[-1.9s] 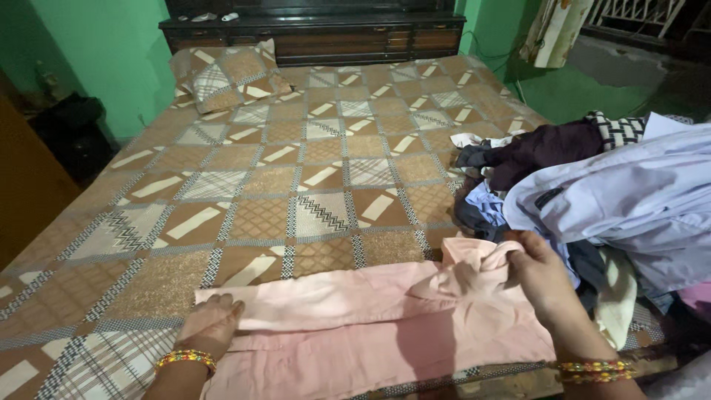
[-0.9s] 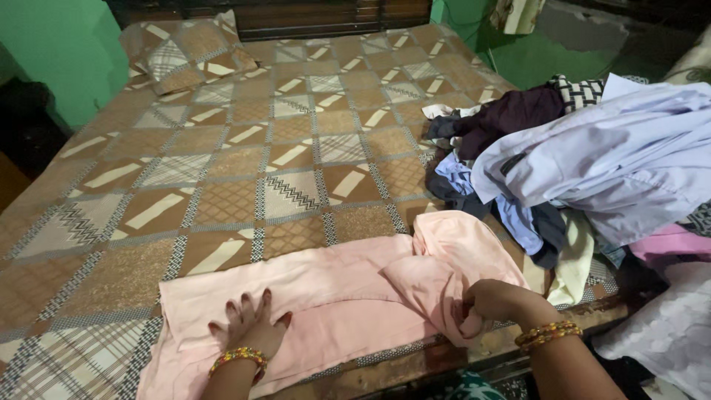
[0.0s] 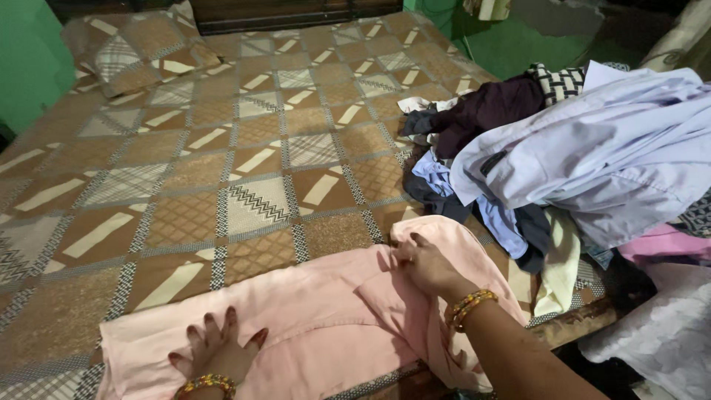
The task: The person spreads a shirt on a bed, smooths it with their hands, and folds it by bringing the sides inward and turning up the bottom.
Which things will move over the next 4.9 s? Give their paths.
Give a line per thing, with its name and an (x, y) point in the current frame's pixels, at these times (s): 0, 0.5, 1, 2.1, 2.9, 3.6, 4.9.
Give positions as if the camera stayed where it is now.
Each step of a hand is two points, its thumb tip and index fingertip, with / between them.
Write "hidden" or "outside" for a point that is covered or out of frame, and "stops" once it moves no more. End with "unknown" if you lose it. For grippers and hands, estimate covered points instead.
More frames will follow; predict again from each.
pink shirt: (317, 322) (322, 317) (318, 320) (317, 340) (323, 346) (319, 347) (332, 340)
left hand: (266, 333)/(229, 311) (269, 336)/(231, 312) (269, 334)/(230, 311) (350, 391)/(349, 369) (294, 368)/(300, 348) (285, 345)/(297, 329) (184, 364)/(223, 346)
right hand: (406, 264)/(398, 256) (442, 271)/(442, 267) (447, 272)/(455, 266) (435, 319)/(432, 313) (448, 295)/(447, 294) (469, 302)/(467, 296) (411, 329)/(402, 318)

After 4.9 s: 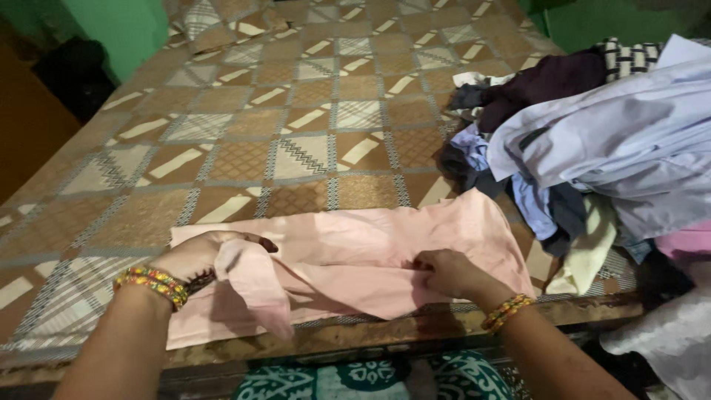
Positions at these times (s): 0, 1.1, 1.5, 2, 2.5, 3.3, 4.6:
pink shirt: (350, 269) (337, 277) (339, 274) (334, 277) (337, 275) (336, 276) (347, 263)
left hand: (233, 262)/(262, 256) (212, 309)/(197, 296) (169, 306)/(177, 282) (199, 305)/(199, 289) (209, 299)/(188, 284) (189, 285)/(188, 275) (208, 256)/(191, 259)
right hand: (421, 275)/(415, 266) (442, 269)/(433, 258) (452, 263)/(443, 256) (401, 267)/(400, 258) (388, 273)/(384, 261) (384, 257)/(380, 250) (316, 256)/(313, 240)

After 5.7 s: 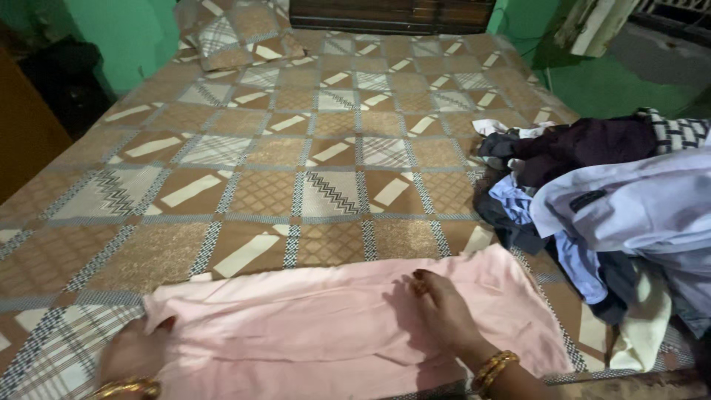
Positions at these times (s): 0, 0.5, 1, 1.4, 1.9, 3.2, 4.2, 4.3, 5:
pink shirt: (355, 328) (339, 325) (344, 319) (349, 317) (349, 317) (353, 313) (340, 337) (349, 338) (348, 343)
left hand: (171, 319)/(143, 319) (269, 295)/(245, 268) (294, 302)/(271, 279) (295, 302)/(272, 277) (295, 301)/(272, 277) (421, 343)/(404, 296) (274, 360)/(244, 333) (260, 366)/(228, 338) (246, 373)/(216, 345)
right hand: (422, 291)/(419, 274) (485, 264)/(487, 258) (478, 259)/(474, 261) (479, 251)/(479, 253) (475, 240)/(482, 240) (411, 305)/(416, 279) (466, 325)/(474, 304) (466, 317)/(473, 310) (390, 347)/(393, 308)

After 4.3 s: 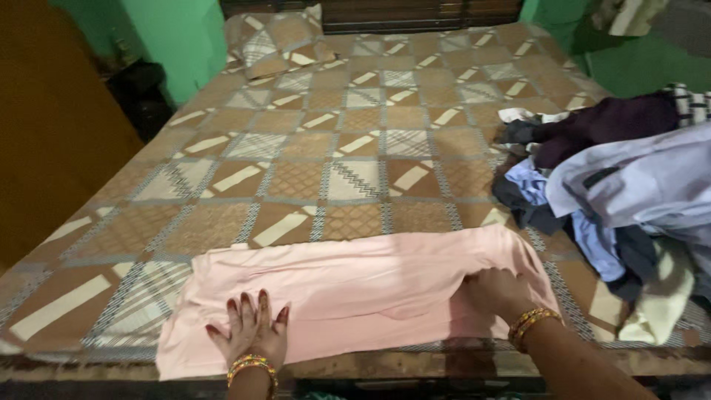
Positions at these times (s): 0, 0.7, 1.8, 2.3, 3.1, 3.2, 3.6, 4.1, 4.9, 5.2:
pink shirt: (361, 294) (360, 297) (362, 298) (376, 291) (408, 297) (408, 293) (416, 293) (417, 296) (408, 290) (410, 289)
left hand: (287, 311)/(263, 291) (277, 316)/(253, 295) (190, 301)/(167, 313) (229, 290)/(208, 289) (347, 290)/(345, 279) (324, 276)/(325, 268) (287, 308)/(278, 285) (286, 311)/(280, 297) (288, 307)/(283, 296) (289, 306)/(282, 296)
right hand: (466, 280)/(475, 276) (397, 304)/(401, 272) (331, 343)/(322, 309) (328, 348)/(320, 308) (364, 296)/(352, 302) (365, 300)/(358, 303) (357, 299)/(369, 282) (353, 294)/(350, 276) (315, 294)/(323, 269) (315, 310)/(331, 276)

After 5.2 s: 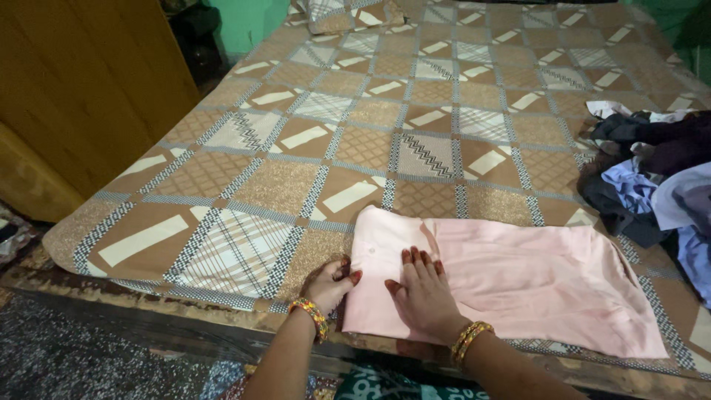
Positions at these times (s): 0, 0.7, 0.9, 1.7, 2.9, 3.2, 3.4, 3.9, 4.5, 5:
pink shirt: (494, 280) (513, 283) (529, 284) (522, 281) (525, 280) (530, 279) (521, 283) (548, 291) (541, 297) (549, 297)
left hand: (360, 274)/(348, 263) (391, 274)/(378, 250) (447, 273)/(438, 248) (439, 279)/(424, 271) (465, 299)/(455, 287) (456, 285)/(448, 276) (466, 263)/(456, 249) (599, 361)/(596, 320) (521, 323)/(514, 291) (582, 344)/(563, 296)
right hand: (392, 283)/(409, 252) (406, 258)/(404, 250) (440, 238)/(424, 244) (521, 265)/(512, 260) (509, 278)/(509, 256) (490, 281)/(498, 267) (484, 271)/(472, 264) (593, 271)/(558, 276) (588, 285)/(590, 277) (581, 286)/(585, 271)

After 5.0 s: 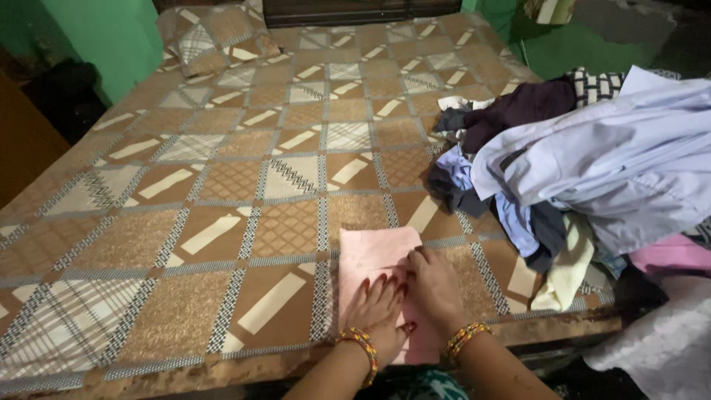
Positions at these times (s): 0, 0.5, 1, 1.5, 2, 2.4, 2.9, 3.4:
pink shirt: (384, 289) (387, 284) (385, 289) (380, 291) (383, 297) (377, 315) (337, 330) (267, 327)
left hand: (413, 325)/(398, 285) (418, 313)/(399, 274) (374, 275)/(361, 252) (372, 282)/(359, 257) (356, 289)/(342, 278) (344, 300)/(353, 299) (283, 307)/(298, 297) (208, 324)/(223, 311)
right hand: (409, 272)/(411, 257) (415, 275)/(417, 271) (387, 275)/(397, 255) (382, 285)/(393, 261) (412, 281)/(420, 282) (400, 290)/(395, 303) (361, 294)/(356, 295) (312, 286)/(306, 281)

